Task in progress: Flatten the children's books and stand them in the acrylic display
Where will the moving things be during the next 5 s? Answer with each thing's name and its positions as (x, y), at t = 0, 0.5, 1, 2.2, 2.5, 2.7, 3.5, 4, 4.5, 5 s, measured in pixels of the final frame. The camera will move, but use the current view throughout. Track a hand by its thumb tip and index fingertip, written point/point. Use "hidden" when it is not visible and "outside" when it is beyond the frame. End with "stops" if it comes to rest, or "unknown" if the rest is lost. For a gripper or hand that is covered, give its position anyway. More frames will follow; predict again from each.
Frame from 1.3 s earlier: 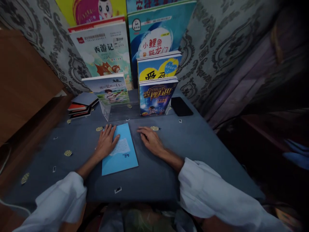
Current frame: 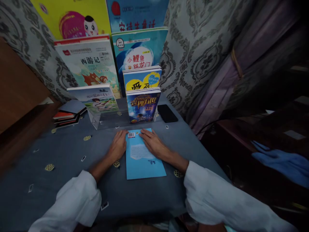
left hand: (123, 140)/(129, 133) (123, 140)/(128, 133) (123, 141)/(128, 130) (132, 142)/(134, 134) (132, 140)/(134, 133) (132, 138)/(135, 132) (134, 138)/(139, 131) (134, 137)/(139, 131) (135, 137)/(143, 131) (144, 136)/(147, 129)
right hand: (143, 140)/(137, 136) (144, 139)/(137, 135) (130, 143)/(124, 137) (134, 142)/(131, 134) (135, 142)/(132, 133) (135, 142)/(133, 132) (138, 139)/(135, 131) (140, 139)/(138, 130) (144, 138)/(140, 130) (148, 137)/(145, 129)

